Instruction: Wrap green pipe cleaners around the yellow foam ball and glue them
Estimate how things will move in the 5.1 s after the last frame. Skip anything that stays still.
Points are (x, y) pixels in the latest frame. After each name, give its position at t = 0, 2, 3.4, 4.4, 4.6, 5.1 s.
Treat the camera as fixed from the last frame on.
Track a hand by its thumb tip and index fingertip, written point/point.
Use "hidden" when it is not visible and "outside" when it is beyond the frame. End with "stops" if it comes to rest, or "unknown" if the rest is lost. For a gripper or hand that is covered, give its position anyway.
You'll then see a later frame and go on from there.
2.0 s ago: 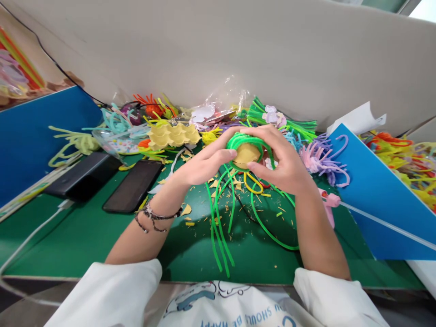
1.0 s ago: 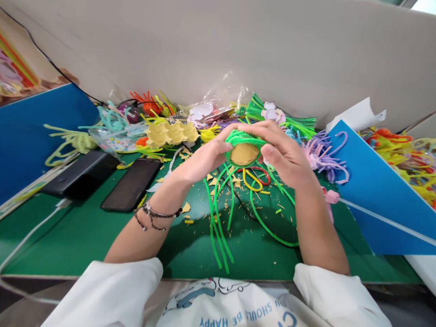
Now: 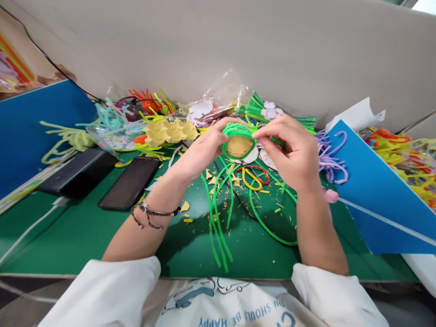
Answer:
yellow ball wrapped in green pipe cleaners: (239, 144) (243, 149) (237, 152) (230, 157) (231, 157) (228, 191)
left hand: (233, 138)/(244, 131) (237, 137)/(246, 135) (217, 140)/(220, 145) (155, 177)/(133, 164) (167, 163)/(152, 143) (225, 179)/(237, 184)
right hand: (261, 136)/(250, 141) (257, 142)/(257, 136) (232, 166)/(229, 141) (224, 172)/(220, 146) (226, 171)/(221, 144) (231, 204)/(212, 182)

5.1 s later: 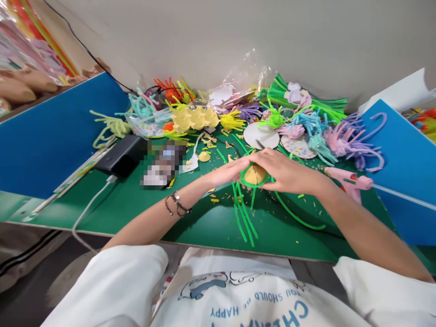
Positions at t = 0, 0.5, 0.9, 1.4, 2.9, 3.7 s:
yellow ball wrapped in green pipe cleaners: (254, 174) (246, 172) (237, 160) (234, 158) (253, 176) (254, 178)
pink hot glue gun: (349, 183) (349, 183) (349, 183) (349, 183) (311, 182) (303, 182)
left hand: (253, 161)/(261, 168) (244, 156)/(255, 171) (232, 149)/(244, 160) (228, 152)/(240, 156) (248, 162)/(255, 167) (252, 167)/(260, 165)
right hand: (257, 186)/(239, 164) (263, 170)/(259, 143) (287, 167)/(280, 172) (351, 210)/(353, 218) (291, 190)/(293, 184) (287, 189)/(300, 191)

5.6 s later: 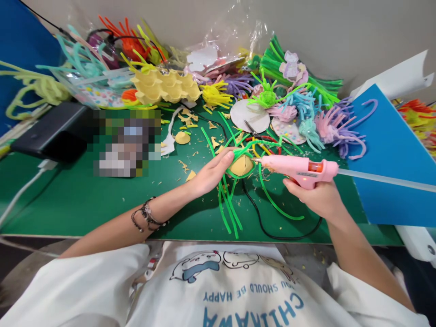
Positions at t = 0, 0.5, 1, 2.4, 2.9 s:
yellow ball wrapped in green pipe cleaners: (240, 164) (239, 163) (239, 163) (239, 164) (252, 179)
pink hot glue gun: (302, 170) (303, 170) hidden (344, 177) (344, 177)
left hand: (233, 151)/(244, 150) (230, 147)/(242, 151) (232, 146)/(245, 150) (233, 144)/(250, 163) (244, 161)/(262, 169)

